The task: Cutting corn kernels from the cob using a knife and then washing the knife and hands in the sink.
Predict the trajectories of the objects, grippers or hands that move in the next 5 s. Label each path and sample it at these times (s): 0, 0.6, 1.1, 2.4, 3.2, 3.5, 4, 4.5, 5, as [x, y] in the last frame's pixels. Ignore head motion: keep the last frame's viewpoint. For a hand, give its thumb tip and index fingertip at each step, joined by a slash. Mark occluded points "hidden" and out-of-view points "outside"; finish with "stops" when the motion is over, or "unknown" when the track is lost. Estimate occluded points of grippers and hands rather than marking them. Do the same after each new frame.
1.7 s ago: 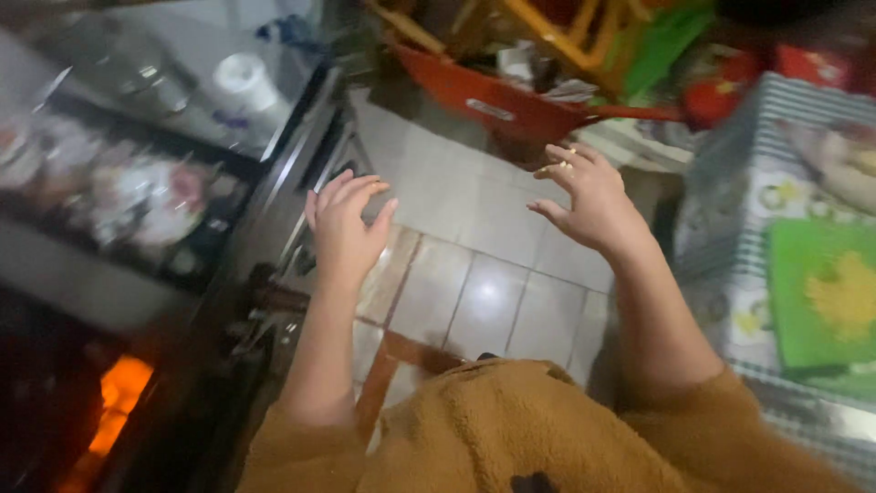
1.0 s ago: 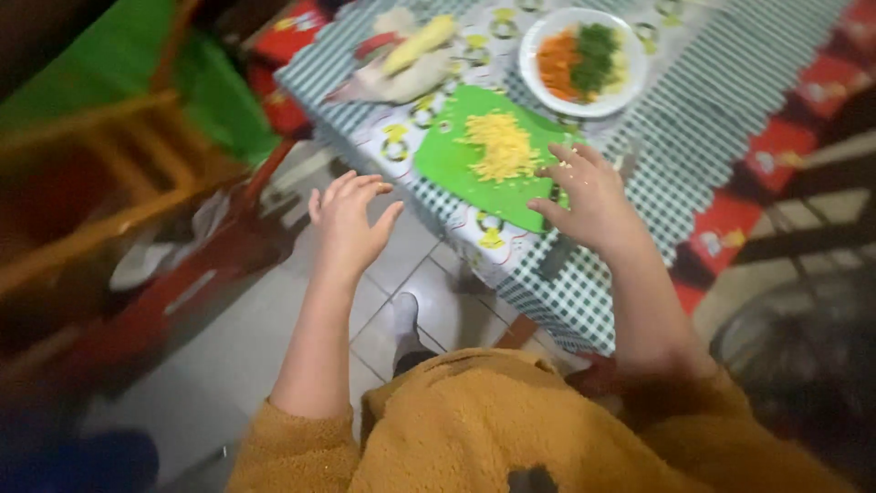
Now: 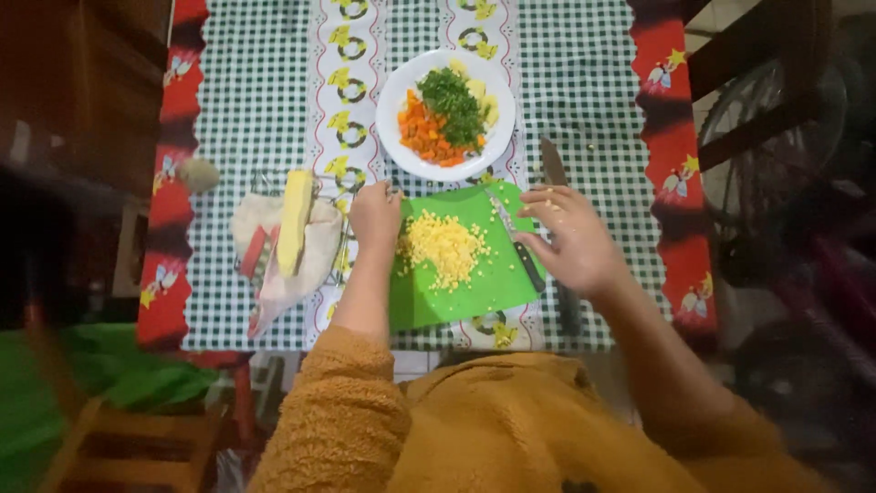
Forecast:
green cutting board: [463, 256] [463, 256] [463, 256] [446, 258] [443, 271] stops
small black-handled knife: [516, 242] [516, 242] [516, 242] [502, 221] [524, 232] [509, 232] [481, 264] [485, 251] [475, 238]
white plate of chopped vegetables: [446, 115] [446, 115] [446, 115] [446, 115] [446, 115] [446, 115] [446, 115] [442, 112] [425, 95]
left hand: [398, 195]/[386, 193] [405, 194]/[398, 190] [414, 209]/[412, 205] [373, 286]/[367, 282] [370, 286]/[371, 270] [365, 277]/[357, 267] [370, 237]/[363, 233] [424, 186]/[426, 181] [382, 164]/[377, 140]
right hand: [518, 238]/[522, 216] [535, 216]/[545, 196] [526, 219]/[536, 199] [513, 247]/[534, 230] [530, 246]/[540, 240] [525, 255]/[532, 249] [497, 283]/[503, 277] [496, 282]/[509, 278] [487, 274]/[499, 266]

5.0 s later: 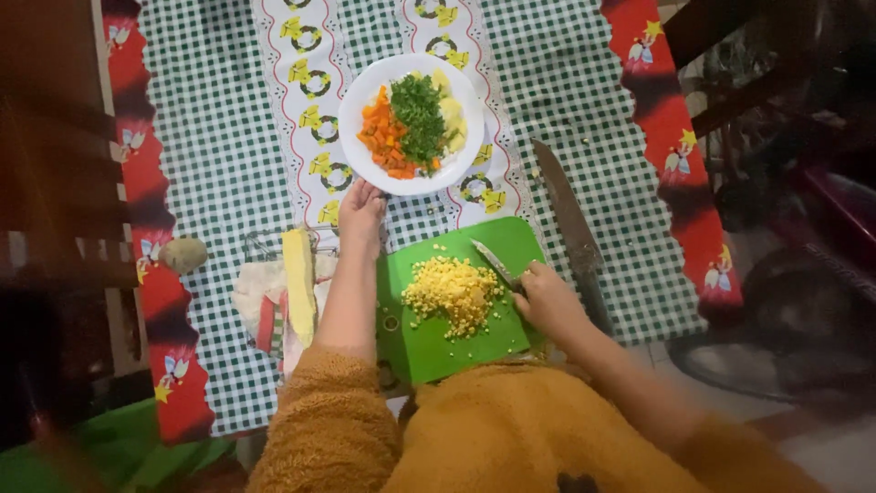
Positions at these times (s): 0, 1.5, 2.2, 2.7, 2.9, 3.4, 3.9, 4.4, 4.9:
small black-handled knife: [500, 270] [516, 286] stops
left hand: [379, 202]/[369, 177] [446, 225]/[450, 210] [440, 216]/[446, 212] [456, 263]/[459, 251] [432, 224]/[434, 215] [433, 223]/[434, 221] [427, 235]/[422, 226] [428, 247]/[424, 239] [443, 272]/[437, 255]
right hand: [514, 298]/[525, 288] [474, 212]/[462, 197] [478, 208]/[469, 205] [482, 257]/[475, 253] [479, 222]/[476, 218] [467, 217]/[465, 215] [478, 210]/[470, 207] [464, 222]/[465, 220] [474, 220]/[468, 218]

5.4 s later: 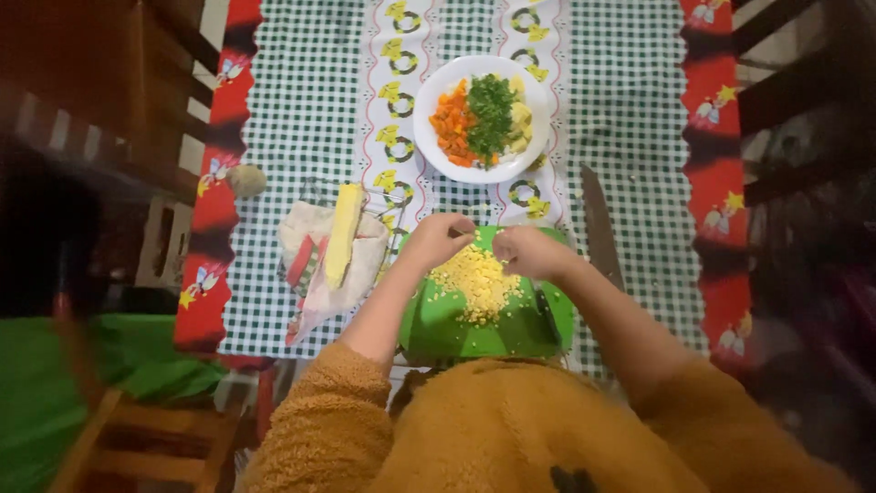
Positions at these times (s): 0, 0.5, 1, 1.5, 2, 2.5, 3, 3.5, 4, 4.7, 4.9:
left hand: [470, 241]/[470, 230] [458, 226]/[456, 213] [468, 213]/[470, 205] [470, 211]/[470, 206] [480, 227]/[481, 223] [478, 248]/[480, 241] [478, 239]/[479, 239] [463, 227]/[477, 232] [336, 231]/[327, 228] [330, 243]/[328, 226] [332, 242]/[328, 231]
right hand: [508, 274]/[503, 258] [577, 199]/[579, 186] [532, 237]/[530, 233] [524, 183]/[528, 177] [524, 190]/[527, 190] [508, 255]/[503, 249] [505, 258]/[506, 253] [484, 236]/[481, 230] [478, 242]/[480, 237] [505, 247]/[505, 247] [509, 247]/[508, 248]

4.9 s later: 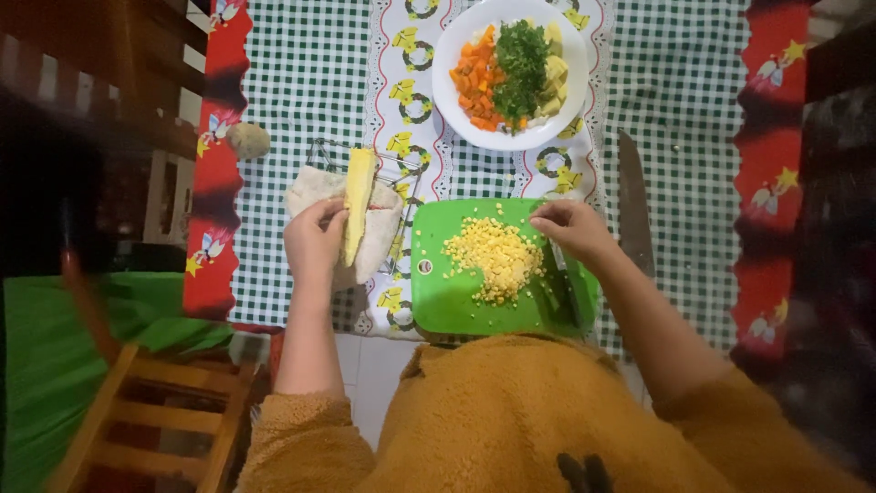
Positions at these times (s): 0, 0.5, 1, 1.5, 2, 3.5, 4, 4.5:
left hand: [344, 213]/[340, 201] [315, 207]/[314, 196] [500, 213]/[503, 205] [509, 181]/[506, 173] [516, 199]/[515, 197] [464, 250]/[466, 243] [474, 239]/[477, 232] [489, 234]/[490, 227]
right hand: [534, 223]/[533, 223] [562, 208]/[561, 206] [570, 186]/[574, 179] [545, 190]/[549, 189] [564, 186]/[563, 181] [669, 145]/[674, 137] [541, 229]/[539, 226] [624, 233]/[624, 228]

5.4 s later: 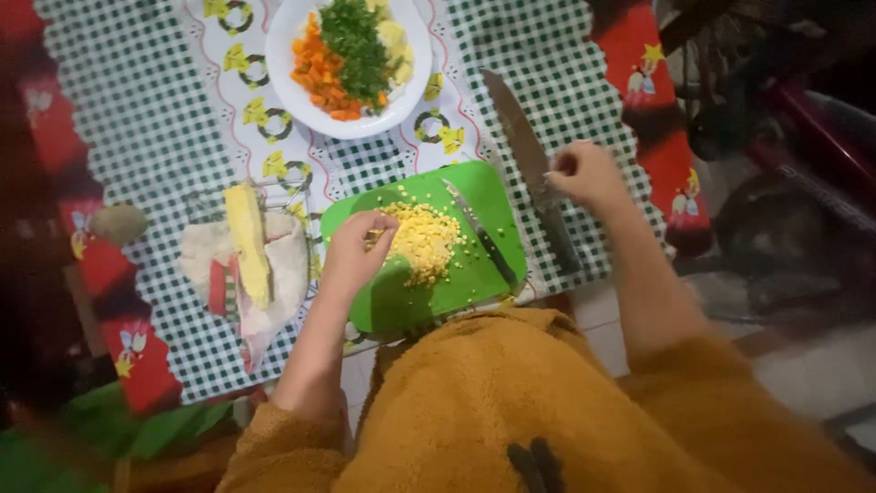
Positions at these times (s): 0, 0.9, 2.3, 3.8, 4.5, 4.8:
small black-handled knife: [479, 231] [464, 199] [445, 237] [547, 202] [558, 188] [568, 200]
large kitchen knife: [530, 167] [530, 167] [530, 167] [530, 161] [537, 157] [549, 163]
left hand: [392, 232]/[391, 226] [346, 246]/[346, 238] [442, 240]/[441, 229] [416, 249]/[418, 239] [396, 256]/[383, 231] [393, 249]/[381, 221]
right hand: [552, 178]/[557, 172] [484, 224]/[496, 214] [465, 240]/[466, 236] [534, 229]/[576, 188] [555, 227]/[578, 212] [556, 232]/[566, 235]

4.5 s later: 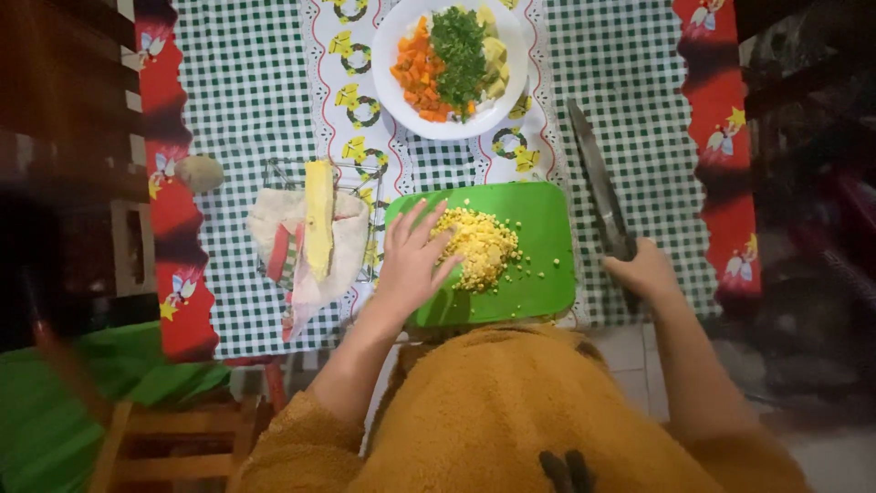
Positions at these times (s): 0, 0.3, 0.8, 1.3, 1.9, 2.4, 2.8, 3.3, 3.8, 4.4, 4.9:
small black-handled knife: [615, 226] [628, 239] [639, 268] hidden hidden hidden hidden outside outside outside outside
large kitchen knife: [602, 192] [619, 200] [628, 224] [831, 323] outside outside outside outside outside outside outside
left hand: [460, 257]/[452, 231] [461, 249]/[455, 220] [536, 253]/[535, 216] [718, 344]/[721, 321] [858, 231]/[856, 207] [870, 116]/[861, 99] outside outside outside outside outside
right hand: [605, 263]/[629, 253] [611, 267]/[619, 273] [624, 301]/[641, 294] [821, 417]/[830, 409] outside outside outside outside outside outside outside

